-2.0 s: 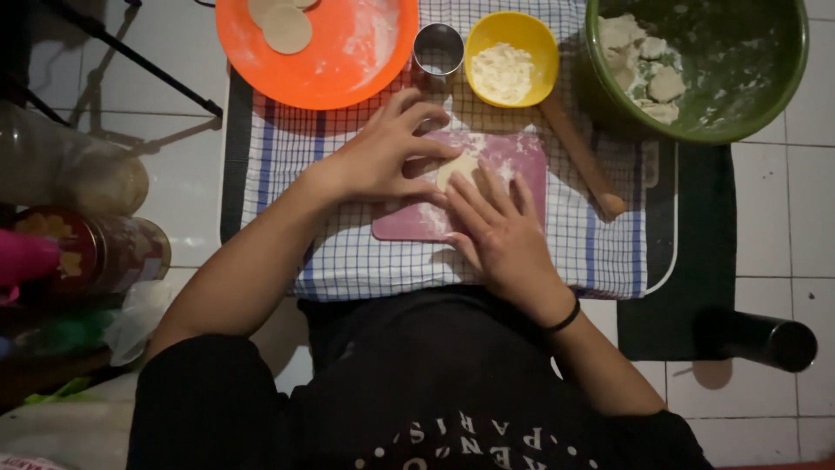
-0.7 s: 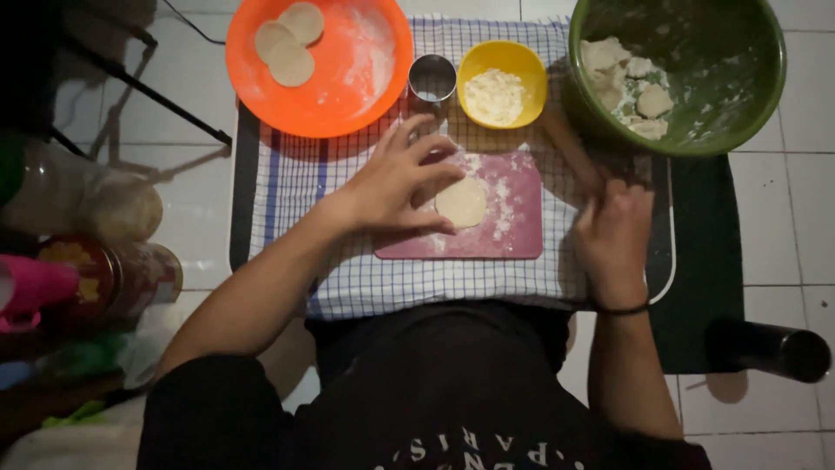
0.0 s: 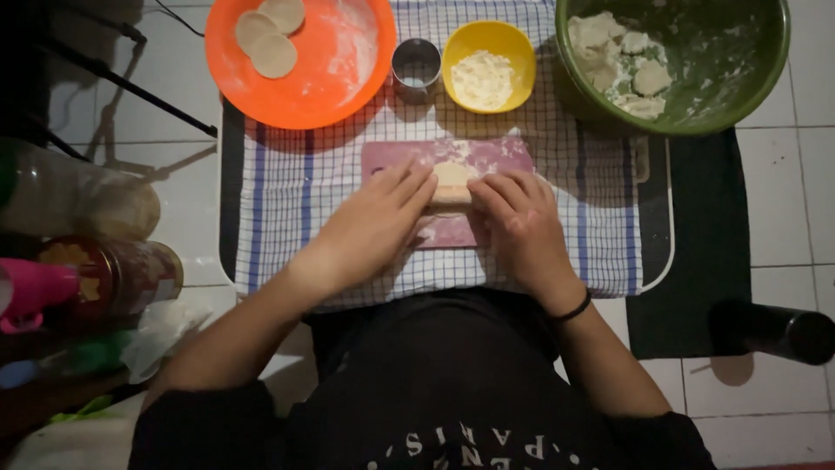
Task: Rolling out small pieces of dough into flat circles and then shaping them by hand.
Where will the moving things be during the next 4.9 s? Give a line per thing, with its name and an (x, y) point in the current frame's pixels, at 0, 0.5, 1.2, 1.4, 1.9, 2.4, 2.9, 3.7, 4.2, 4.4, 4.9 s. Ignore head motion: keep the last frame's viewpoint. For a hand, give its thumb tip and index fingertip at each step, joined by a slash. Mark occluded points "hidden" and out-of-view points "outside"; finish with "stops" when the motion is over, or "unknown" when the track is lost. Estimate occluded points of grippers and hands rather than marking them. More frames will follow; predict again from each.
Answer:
wooden rolling pin: (451, 195) (449, 183) (452, 185) (453, 188) (450, 187) (456, 209) (456, 188) (456, 189) (459, 197) (458, 198) (452, 159)
left hand: (428, 225)/(438, 176) (444, 203)/(428, 148) (445, 215)/(427, 157) (444, 224)/(428, 164) (442, 215)/(422, 158) (449, 263)/(425, 205) (454, 208)/(430, 152) (451, 207)/(426, 154) (428, 209)/(422, 184) (424, 217)/(422, 183) (440, 178)/(426, 127)
right hand: (484, 213)/(464, 182) (463, 194)/(473, 148) (465, 211)/(478, 159) (466, 219)/(479, 164) (457, 209)/(473, 153) (465, 262)/(483, 199) (459, 201)/(480, 147) (464, 215)/(480, 164) (485, 223)/(493, 186) (483, 232)/(490, 193) (455, 185)/(478, 133)

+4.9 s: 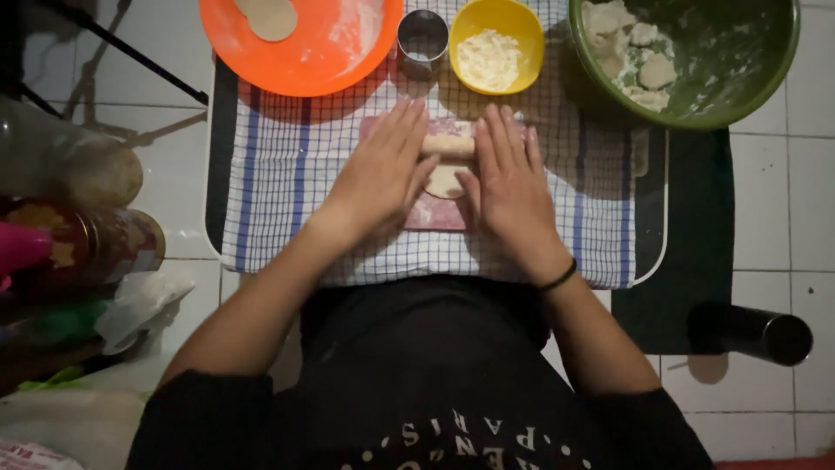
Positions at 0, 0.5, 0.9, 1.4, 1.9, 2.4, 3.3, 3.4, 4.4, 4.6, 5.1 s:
wooden rolling pin: (453, 145) (461, 179) (456, 149) (457, 155) (459, 172) (460, 192) (461, 198) (461, 198) (460, 202) (463, 204) (463, 182)
left hand: (439, 165)/(428, 111) (438, 233)/(426, 173) (443, 166)/(428, 107) (445, 164)/(427, 112) (441, 215)/(429, 153) (442, 244)/(429, 182) (440, 247)/(430, 184) (445, 224)/(432, 161) (448, 224)/(428, 160) (447, 235)/(428, 171) (445, 188)/(435, 118)
right hand: (454, 172)/(480, 120) (456, 236)/(477, 181) (456, 173)/(478, 123) (456, 174)/(476, 127) (455, 217)/(478, 162) (450, 254)/(475, 195) (453, 254)/(477, 192) (451, 223)/(480, 161) (454, 233)/(481, 168) (457, 243)/(483, 177) (476, 199)/(478, 174)

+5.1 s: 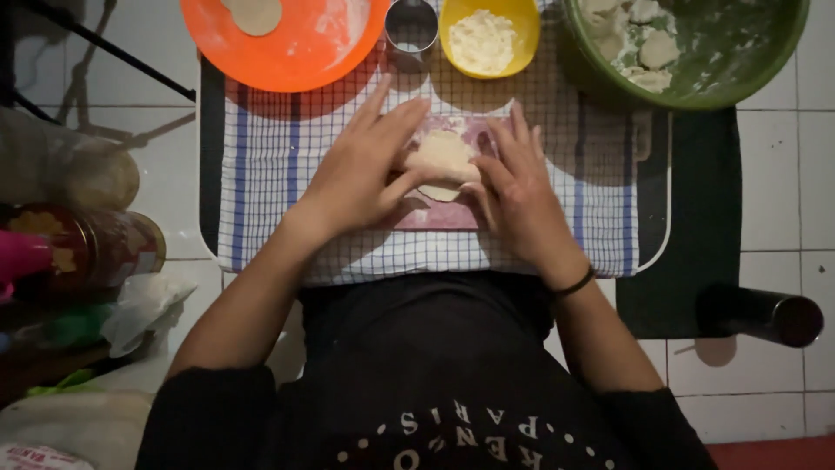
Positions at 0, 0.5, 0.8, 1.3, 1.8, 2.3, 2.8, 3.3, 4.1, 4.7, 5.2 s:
wooden rolling pin: (455, 170) (498, 136) (502, 134) (501, 132) (498, 129) (463, 171) (455, 177) (458, 144) (460, 139) (457, 175) (456, 156)
left hand: (436, 176)/(425, 104) (440, 204)/(429, 102) (449, 206)/(458, 120) (448, 219)/(451, 114) (472, 203)/(451, 111) (422, 191)/(424, 142) (427, 182)/(424, 152) (443, 139)/(423, 85) (444, 137)/(423, 85) (440, 200)/(428, 131) (445, 165)/(428, 105)
right hand: (469, 187)/(471, 162) (516, 173)/(534, 156) (518, 171)/(536, 152) (517, 169)/(532, 151) (517, 168)/(532, 147) (477, 196)/(479, 161) (474, 205)/(483, 164) (454, 165)/(486, 112) (458, 154)/(489, 98) (461, 214)/(485, 155) (458, 178)/(484, 125)

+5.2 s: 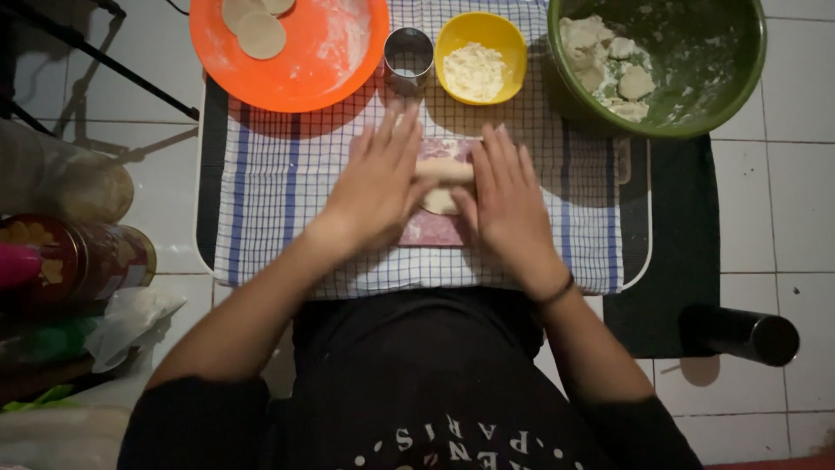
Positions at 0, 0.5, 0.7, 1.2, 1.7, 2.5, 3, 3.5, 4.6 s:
wooden rolling pin: (446, 171) (443, 184) (444, 190) (446, 197) (448, 193) (450, 170) (447, 202) (447, 199) (450, 207)
left hand: (436, 180)/(419, 122) (438, 198)/(420, 139) (438, 209)/(420, 145) (434, 230)/(418, 167) (439, 223)/(419, 159) (440, 176)/(418, 115) (431, 248)/(414, 183) (432, 228)/(418, 164) (436, 244)/(419, 180)
right hand: (448, 192)/(472, 142) (446, 212)/(473, 158) (449, 221)/(472, 162) (456, 241)/(478, 189) (456, 229)/(479, 179) (451, 188)/(483, 132) (454, 263)/(474, 195) (455, 247)/(480, 181) (454, 270)/(480, 198)

